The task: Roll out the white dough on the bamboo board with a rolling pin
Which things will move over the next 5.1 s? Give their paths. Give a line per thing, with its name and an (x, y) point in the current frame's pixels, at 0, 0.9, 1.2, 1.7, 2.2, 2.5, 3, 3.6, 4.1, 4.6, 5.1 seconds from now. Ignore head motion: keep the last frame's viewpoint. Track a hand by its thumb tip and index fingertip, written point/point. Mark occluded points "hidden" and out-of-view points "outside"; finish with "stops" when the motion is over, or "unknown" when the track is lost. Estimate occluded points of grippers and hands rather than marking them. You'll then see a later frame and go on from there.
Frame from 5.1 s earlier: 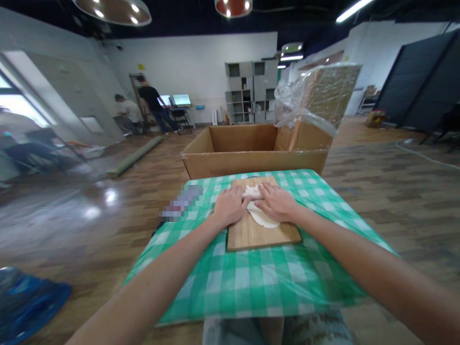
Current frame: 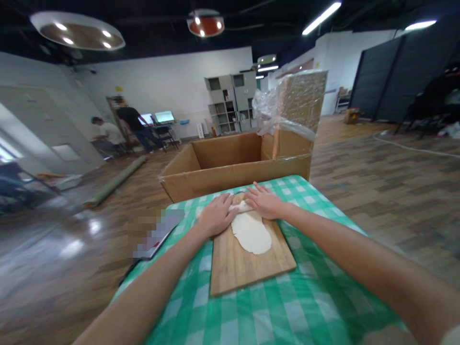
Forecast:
wooden rolling pin: (241, 208) (257, 209) (257, 200) (258, 193) (259, 200) (262, 210) (260, 223) (249, 205) (249, 206) (261, 225) (253, 235)
left hand: (236, 210)/(237, 200) (248, 200)/(247, 196) (252, 191)/(248, 188) (250, 183)/(246, 181) (252, 197)/(249, 195) (257, 214)/(251, 206) (264, 234)/(245, 218) (242, 196)/(243, 190) (241, 200)/(243, 195) (250, 227)/(245, 212) (250, 246)/(236, 227)
right hand: (248, 204)/(245, 197) (264, 201)/(269, 194) (268, 193)/(268, 193) (263, 181)/(267, 182) (266, 197)/(266, 193) (269, 211)/(270, 200) (273, 217)/(273, 217) (252, 195)/(258, 197) (253, 199)/(260, 197) (268, 240)/(266, 214) (266, 241)/(261, 222)

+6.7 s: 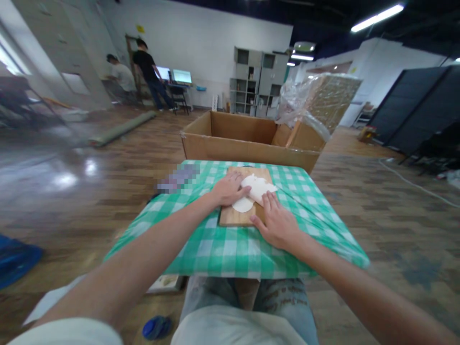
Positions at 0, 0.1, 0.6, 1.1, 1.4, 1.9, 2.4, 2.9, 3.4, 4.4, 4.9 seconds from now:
wooden rolling pin: (255, 196) (252, 197) (249, 191) (251, 181) (250, 181) (243, 194) (243, 201) (230, 206) (235, 214) (240, 193) (274, 168)
left hand: (250, 187)/(246, 178) (249, 189)/(243, 181) (245, 184)/(240, 184) (247, 168)/(247, 166) (248, 172)/(249, 172) (238, 187)/(241, 183) (236, 198)/(239, 185) (217, 215)/(225, 194) (212, 226)/(219, 203) (218, 194)/(220, 181) (238, 207)/(224, 188)
right hand: (251, 216)/(263, 195) (245, 222)/(259, 197) (254, 186)/(258, 183) unknown

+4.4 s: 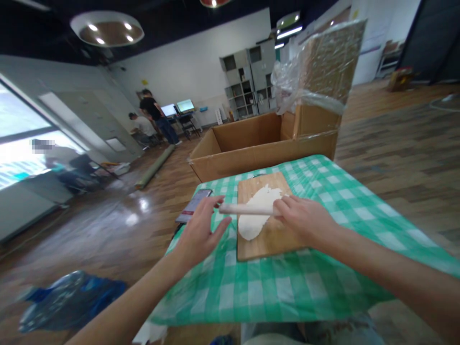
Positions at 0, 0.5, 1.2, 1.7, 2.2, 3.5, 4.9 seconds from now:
wooden rolling pin: (253, 209) (285, 167) (282, 171) (278, 176) (279, 173) (281, 176) (269, 184)
sheet of white dough: (258, 209) (263, 206) (263, 207) (265, 206) (272, 209) (271, 214) (269, 206)
left hand: (228, 219)/(227, 204) (256, 223)/(238, 204) (253, 224)/(240, 217) (256, 215)/(246, 213) (255, 229)/(262, 216) (276, 219)/(268, 200) (257, 181)/(258, 183)
right hand: (279, 214)/(280, 213) (288, 183)/(290, 188) (290, 186)/(292, 190) (288, 190)/(290, 192) (289, 187)/(292, 191) (289, 190)/(295, 194) (279, 179)/(276, 177)

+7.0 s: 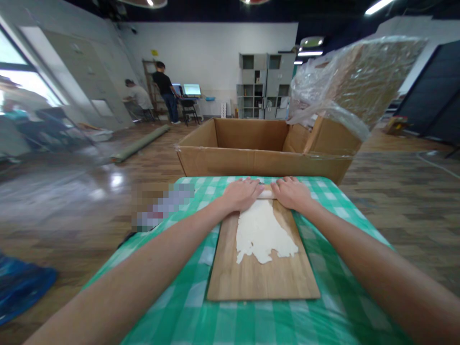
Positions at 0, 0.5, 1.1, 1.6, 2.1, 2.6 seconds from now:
wooden rolling pin: (266, 195) (267, 205) (262, 193) (263, 195) (269, 208) (265, 223)
left hand: (262, 190)/(259, 187) (267, 206)/(260, 195) (257, 182)/(261, 179) (261, 188)/(261, 186) (265, 207)/(258, 197) (256, 234)/(258, 213)
right hand: (274, 189)/(275, 188) (276, 201)/(278, 190) (269, 188)/(266, 183) (270, 191)/(271, 189) (275, 218)/(274, 201) (283, 246)/(277, 219)

